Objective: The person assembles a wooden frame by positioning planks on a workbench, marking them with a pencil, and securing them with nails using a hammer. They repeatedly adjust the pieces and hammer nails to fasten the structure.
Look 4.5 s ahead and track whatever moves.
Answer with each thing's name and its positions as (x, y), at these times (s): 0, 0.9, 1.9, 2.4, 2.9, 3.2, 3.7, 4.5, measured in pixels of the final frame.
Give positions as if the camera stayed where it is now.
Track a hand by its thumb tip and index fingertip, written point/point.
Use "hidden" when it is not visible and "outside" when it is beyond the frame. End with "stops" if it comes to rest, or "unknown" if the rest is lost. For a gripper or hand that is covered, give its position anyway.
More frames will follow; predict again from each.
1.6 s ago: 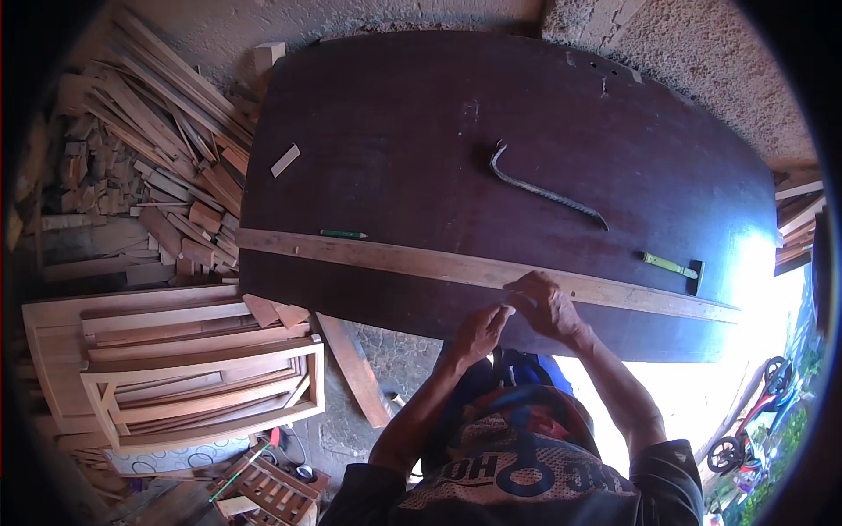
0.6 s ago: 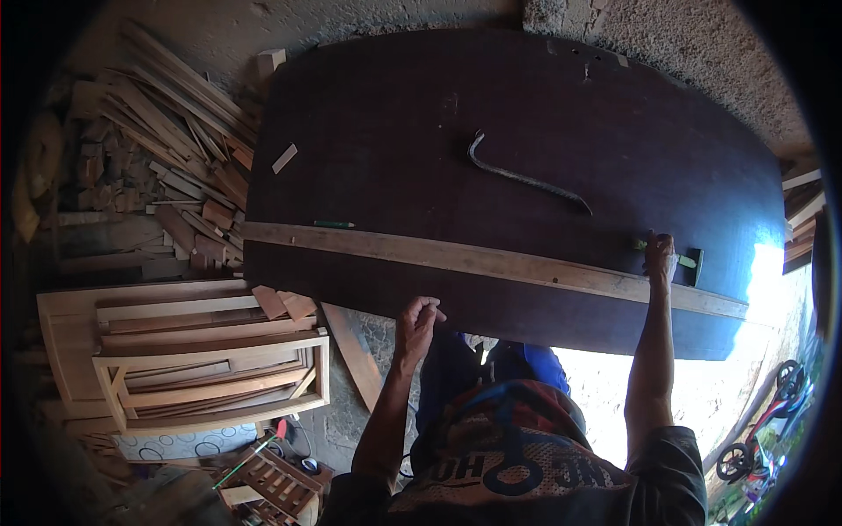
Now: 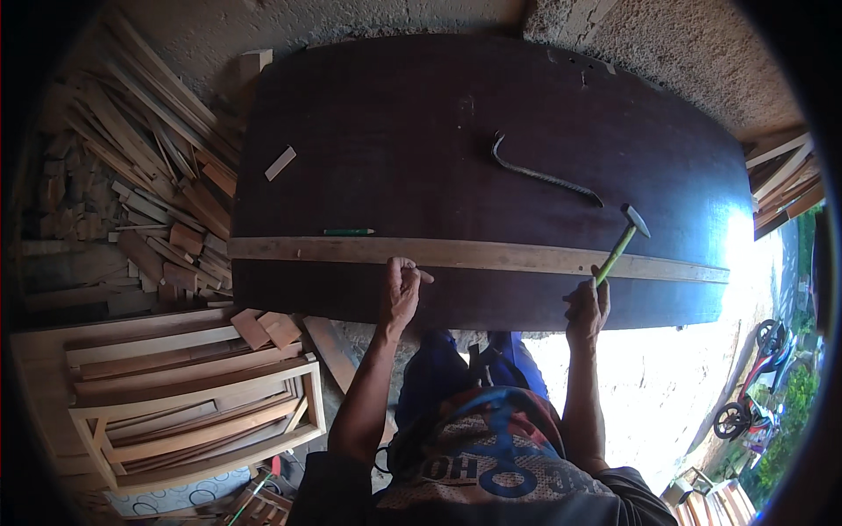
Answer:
green-handled hammer: (621, 245) (476, 265) (481, 264) (471, 261) (481, 266) (476, 260) stops
left hand: (414, 267)/(415, 266) (449, 240)/(449, 240) (457, 245)/(455, 243) (457, 247)/(455, 244) (448, 239)/(445, 242) (447, 240)/(444, 242) (451, 240)/(447, 241) (445, 235)/(441, 236)
right hand: (595, 273)/(598, 263) (489, 305)/(490, 272) (491, 302)/(493, 268) (485, 304)/(486, 266) (486, 306)/(490, 269) (485, 303)/(491, 266) (485, 298)/(486, 260) (478, 301)/(482, 263)

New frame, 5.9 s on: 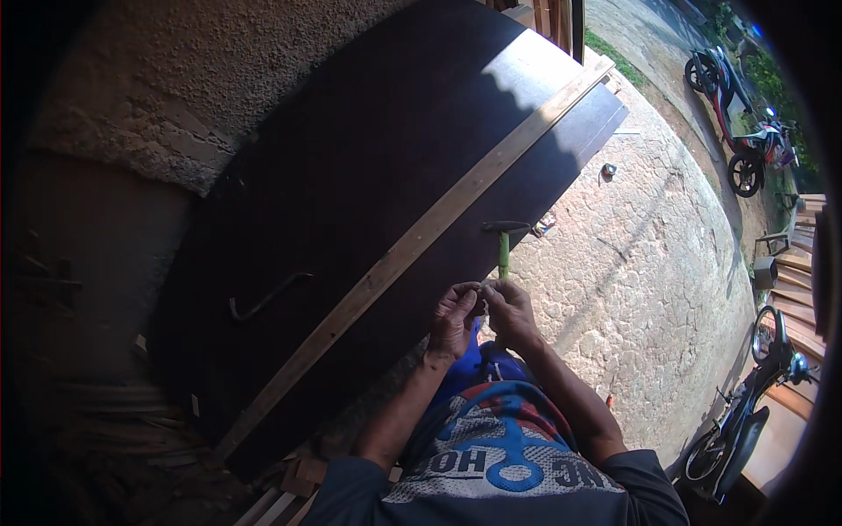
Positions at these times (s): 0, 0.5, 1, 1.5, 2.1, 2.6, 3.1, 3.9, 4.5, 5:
green-handled hammer: (504, 250) (496, 216) (455, 235) (430, 183) (466, 216) (475, 195) (488, 195) (459, 202) (455, 206) (451, 204)
small nail: (480, 287) (435, 246) hidden hidden (377, 244) (437, 209) (433, 211) (437, 207) (436, 210) hidden
left hand: (468, 292)/(473, 286) (423, 246)/(426, 246) (370, 249)/(373, 251) (371, 248)/(374, 249) (371, 241)/(373, 240) (435, 211)/(433, 209) (433, 213)/(431, 213) (435, 211)/(433, 210) (436, 214)/(434, 213) (417, 204)/(417, 207)
right hand: (485, 287)/(480, 290) (498, 255)/(500, 227) (487, 265)/(470, 235) (467, 210)/(444, 183) (503, 250)/(480, 218) (503, 227)/(490, 198) (513, 231)/(501, 199) (495, 237)/(475, 202) (494, 240)/(469, 206) (490, 231)/(466, 199)

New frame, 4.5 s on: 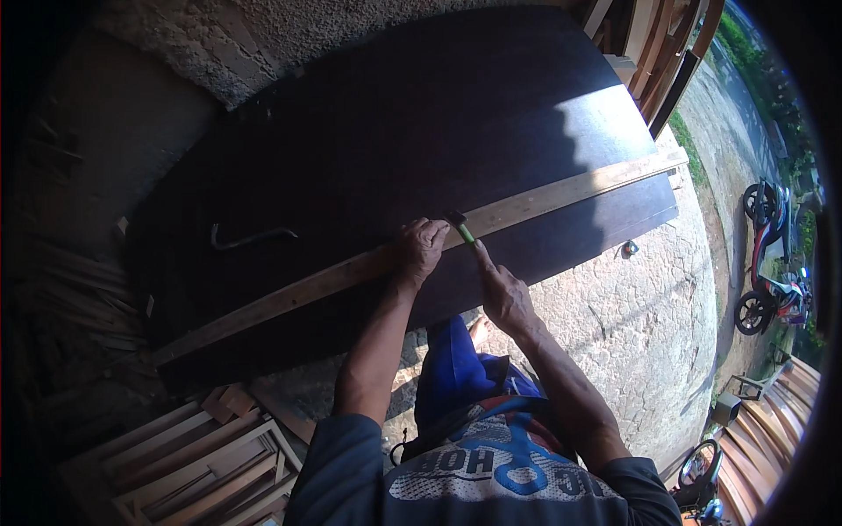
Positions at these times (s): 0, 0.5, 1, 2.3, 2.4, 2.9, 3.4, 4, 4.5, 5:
green-handled hammer: (466, 233) (463, 229) (469, 238) (309, 223) (292, 226) (274, 219) (287, 219) (293, 211) (221, 255) (179, 305)
metal crowbar: (251, 238) (251, 238) (251, 238) (251, 238) (251, 238) (251, 238) (251, 238) (266, 217) (209, 260) (178, 303)
green pencil: hidden hidden hidden (184, 334) (184, 334) (184, 334) (206, 322) hidden hidden hidden
tiny wood chip: hidden hidden hidden hidden hidden (170, 357) (170, 357) (170, 355) (192, 382) (192, 382)
left hand: (445, 229)/(443, 227) (431, 211)/(430, 213) (429, 210)/(427, 210) (341, 370)/(354, 369) (348, 398)/(359, 395) (210, 365)/(202, 361) (207, 325)/(206, 321) (185, 346)/(184, 347) (211, 399)/(215, 399) (218, 386)/(212, 383)
right hand: (488, 283)/(479, 240) (488, 273)/(480, 231) (486, 281)/(480, 243) (330, 229)/(323, 222) (314, 228)/(301, 221) (291, 218)/(280, 217) (298, 214)/(290, 215) (306, 209)/(296, 209) (230, 259)/(222, 258) (182, 302)/(177, 300)

